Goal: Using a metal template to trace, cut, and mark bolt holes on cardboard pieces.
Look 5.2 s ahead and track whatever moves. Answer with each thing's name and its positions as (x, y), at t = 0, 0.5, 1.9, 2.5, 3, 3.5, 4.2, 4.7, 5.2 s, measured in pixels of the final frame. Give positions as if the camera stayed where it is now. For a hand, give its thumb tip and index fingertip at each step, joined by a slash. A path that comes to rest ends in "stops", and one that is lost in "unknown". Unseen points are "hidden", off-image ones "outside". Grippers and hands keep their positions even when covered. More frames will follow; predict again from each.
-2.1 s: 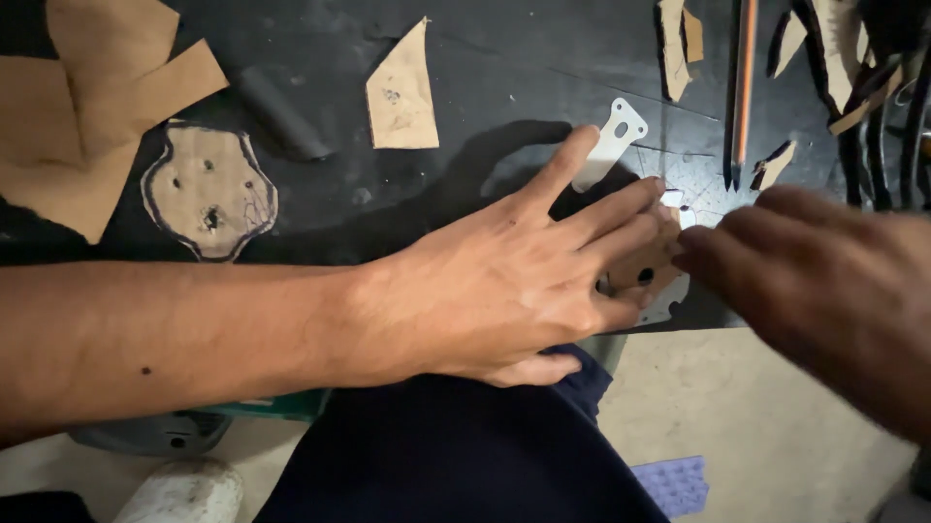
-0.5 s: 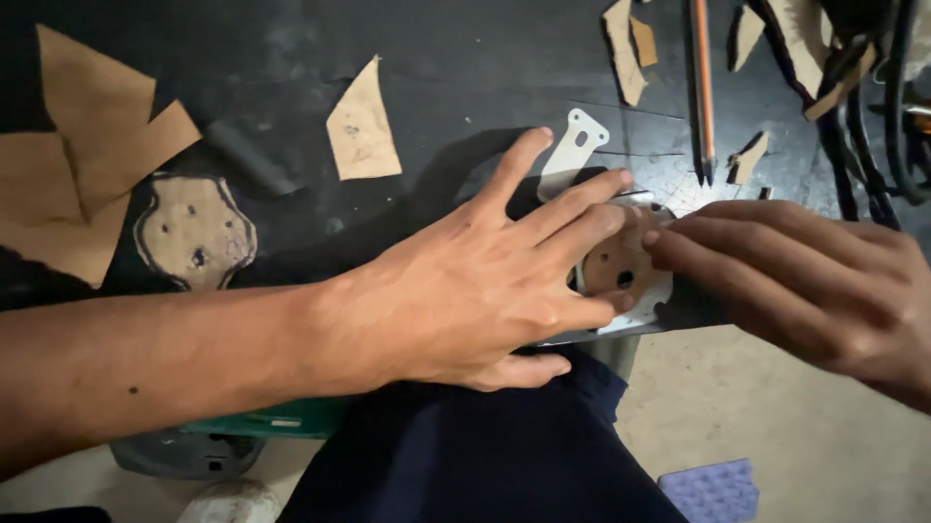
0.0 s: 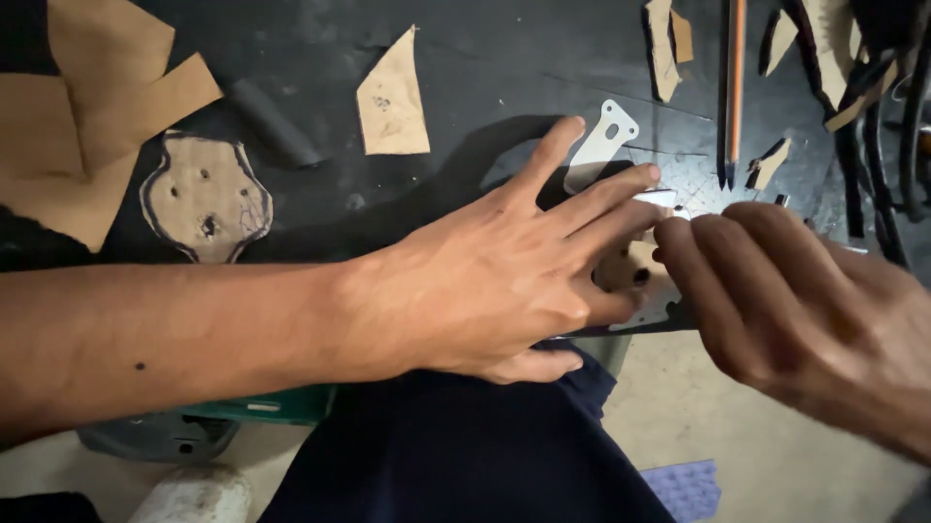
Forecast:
small steel cutting blade: hidden hidden (710, 238) hidden hidden hidden hidden (769, 250) (752, 296)
left hand: (586, 370)/(645, 274) (574, 372)/(642, 271) (595, 370)/(655, 296) (598, 369)/(643, 291) (586, 368)/(656, 292) (584, 376)/(659, 298) (581, 374)/(684, 297) (587, 365)/(672, 286) (599, 354)/(680, 273)
right hand: (704, 234)/(684, 222) (680, 264)/(674, 249) (730, 289)/(740, 238) (693, 282)/(660, 250) (694, 283)/(671, 262) (662, 272)/(673, 266) (787, 310)/(709, 254) (792, 262)/(796, 235) (784, 313)/(788, 302)

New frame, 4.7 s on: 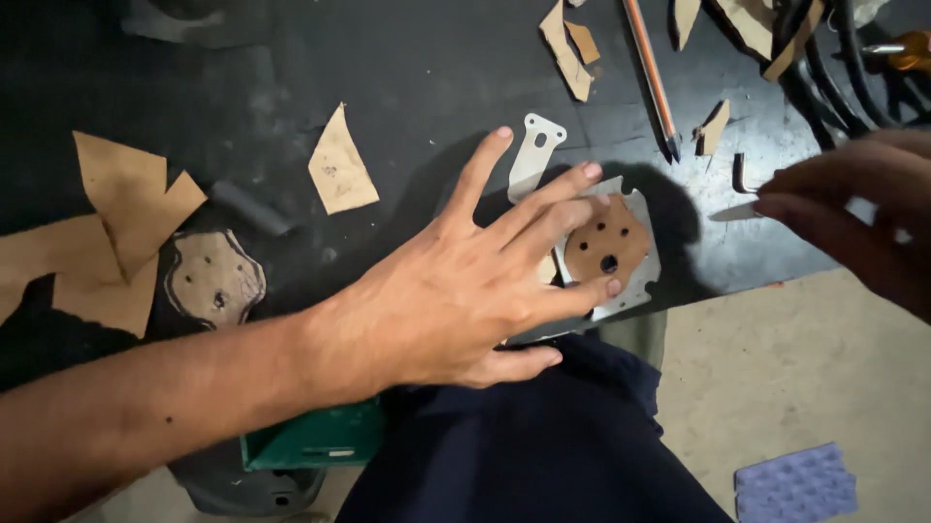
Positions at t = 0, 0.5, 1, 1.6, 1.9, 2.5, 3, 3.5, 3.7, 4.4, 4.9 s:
small steel cutting blade: (738, 212) (728, 263) (651, 225) (665, 222) (673, 221) (676, 214) (679, 208) hidden hidden hidden hidden
left hand: (562, 359)/(617, 271) (569, 347)/(620, 258) (573, 344)/(624, 258) (569, 348)/(598, 267) (568, 350)/(619, 257) (563, 345)/(593, 265) (564, 351)/(571, 281) (563, 356)/(576, 281) (565, 355)/(569, 282) (561, 357)/(571, 285) (563, 357)/(590, 277)
right hand: (761, 219)/(762, 192) (764, 272)/(767, 259) (671, 232)/(703, 222) (641, 257)/(676, 235) (699, 229)/(741, 197) (612, 233)/(651, 230) (695, 211)/(731, 207) (605, 252)/(644, 250) (610, 261)/(643, 246) (610, 258)/(638, 249) (608, 269)/(628, 247)

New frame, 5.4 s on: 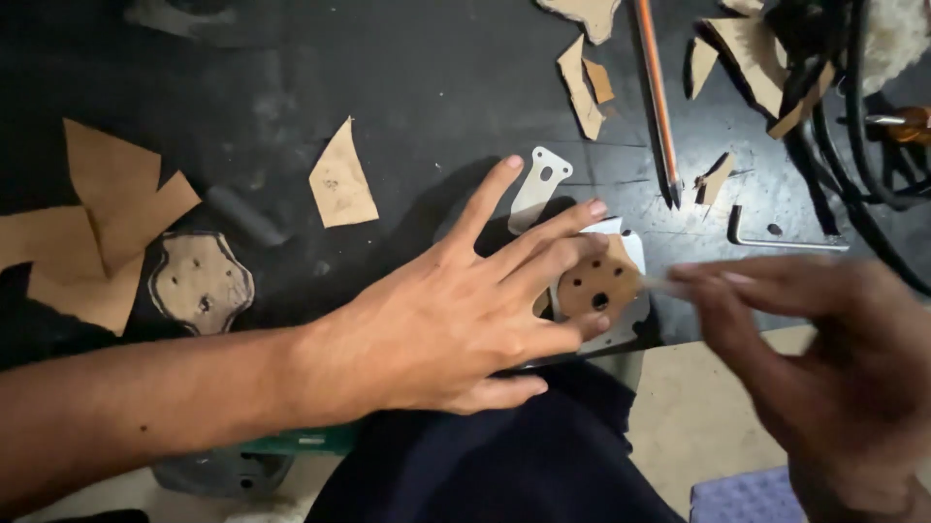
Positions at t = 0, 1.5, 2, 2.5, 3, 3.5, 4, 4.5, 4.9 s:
small flat metal template with holes: (538, 189) (538, 189) (536, 190) (535, 182) (542, 179) (582, 221) (624, 265) stops
small steel cutting blade: (662, 286) (834, 200) stops
left hand: (550, 386)/(576, 314) (548, 386)/(618, 310) (559, 402)/(642, 314) (565, 400)/(644, 316) (564, 398)/(650, 320) (561, 401)/(642, 320) (543, 386)/(645, 315) (546, 383)/(632, 309) (542, 383)/(626, 311)

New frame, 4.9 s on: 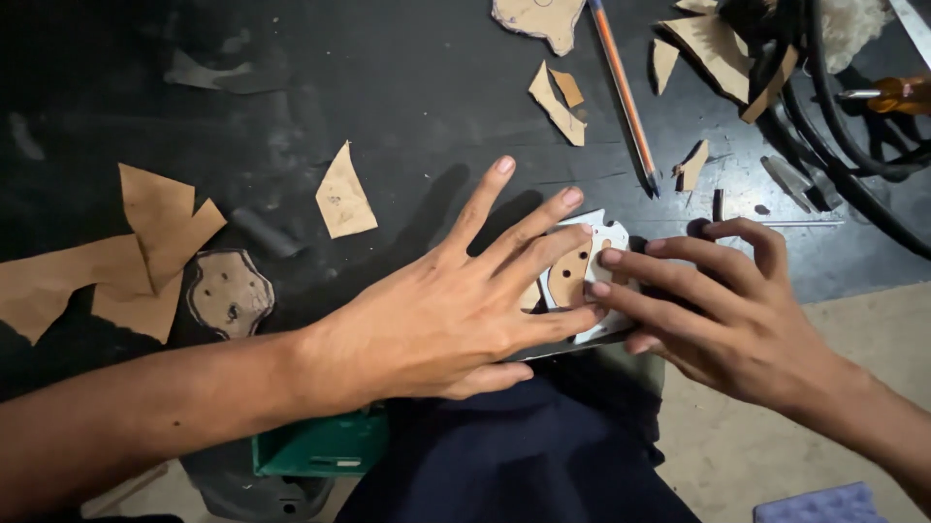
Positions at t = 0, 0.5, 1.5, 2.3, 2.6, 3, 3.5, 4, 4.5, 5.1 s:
left hand: (533, 379)/(601, 303) (547, 398)/(581, 310) (548, 389)/(575, 299) (549, 380)/(562, 307) (544, 378)/(563, 307) (544, 378)/(564, 304) (545, 377)/(560, 309) (545, 377)/(564, 306) (544, 376)/(566, 308) (573, 385)/(580, 290)
right hand: (619, 337)/(597, 283) (609, 331)/(593, 286) (619, 318)/(596, 294) (617, 322)/(598, 296) stops

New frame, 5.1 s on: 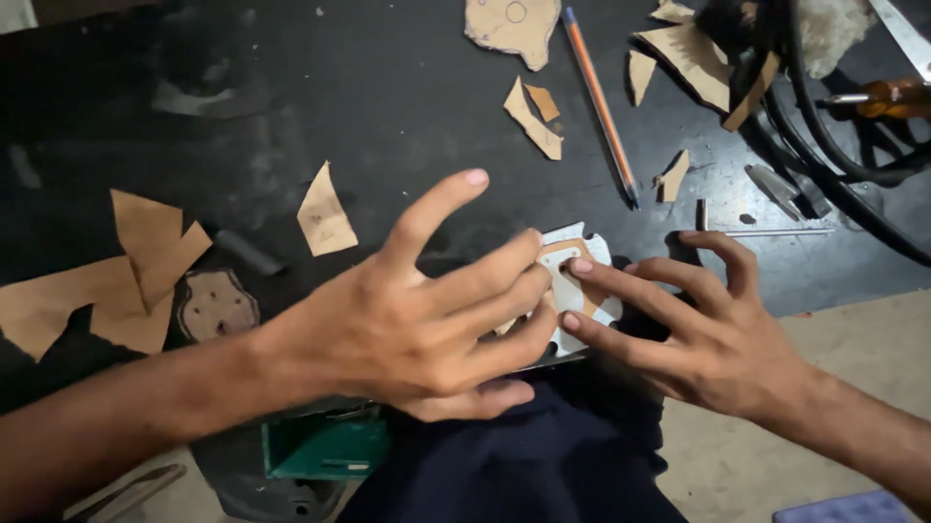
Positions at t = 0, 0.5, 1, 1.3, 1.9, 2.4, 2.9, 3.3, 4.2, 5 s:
left hand: (538, 397)/(544, 302) (538, 403)/(555, 301) (541, 405)/(560, 303) (539, 403)/(561, 300) (545, 405)/(573, 294) (548, 392)/(568, 307) (535, 410)/(576, 305) (527, 402)/(536, 300) stops
right hand: (597, 334)/(566, 310) (604, 333)/(575, 308) (625, 363)/(601, 303) (624, 378)/(579, 318) (622, 371)/(585, 317) (656, 323)/(658, 276) (612, 349)/(581, 293) (606, 372)/(570, 305) (603, 359)/(565, 301) (601, 352)/(567, 303)

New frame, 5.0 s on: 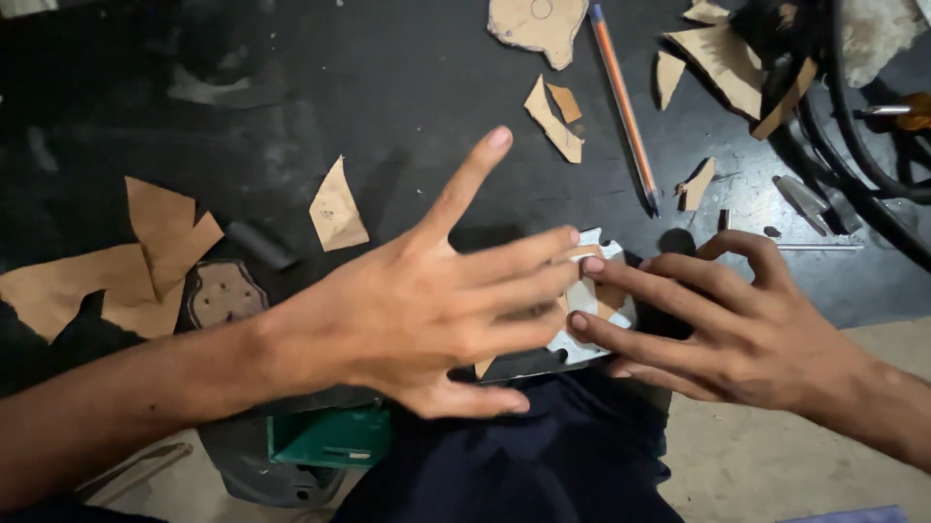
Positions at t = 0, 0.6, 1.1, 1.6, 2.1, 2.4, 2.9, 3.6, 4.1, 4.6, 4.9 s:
small flat metal template with holes: (580, 292) (586, 290) (585, 292) (588, 290) (588, 293) (587, 298) (585, 299) (577, 285) (571, 275) stops
orange ballpoint pen with blue end: (626, 110) (626, 110) (626, 110) (626, 110) (626, 110) (626, 110) (626, 116) (716, 174) (687, 193) stops
left hand: (535, 417)/(542, 306) (548, 418)/(577, 298) (556, 417)/(574, 304) (553, 429)/(579, 316) (557, 427)/(580, 322) (560, 427)/(576, 330) (556, 431)/(587, 328) (556, 461)/(587, 321) (549, 461)/(575, 299) (546, 459)/(564, 298) (548, 461)/(564, 301)
right hand: (612, 362)/(580, 311) (620, 363)/(596, 319) (626, 361)/(599, 321) (625, 362)/(600, 325) (764, 286)/(768, 234) (670, 193)/(701, 137) (668, 182)/(662, 151) (617, 245)/(612, 236) (592, 247)/(583, 237) (588, 251)/(591, 232) (593, 249)/(592, 237)

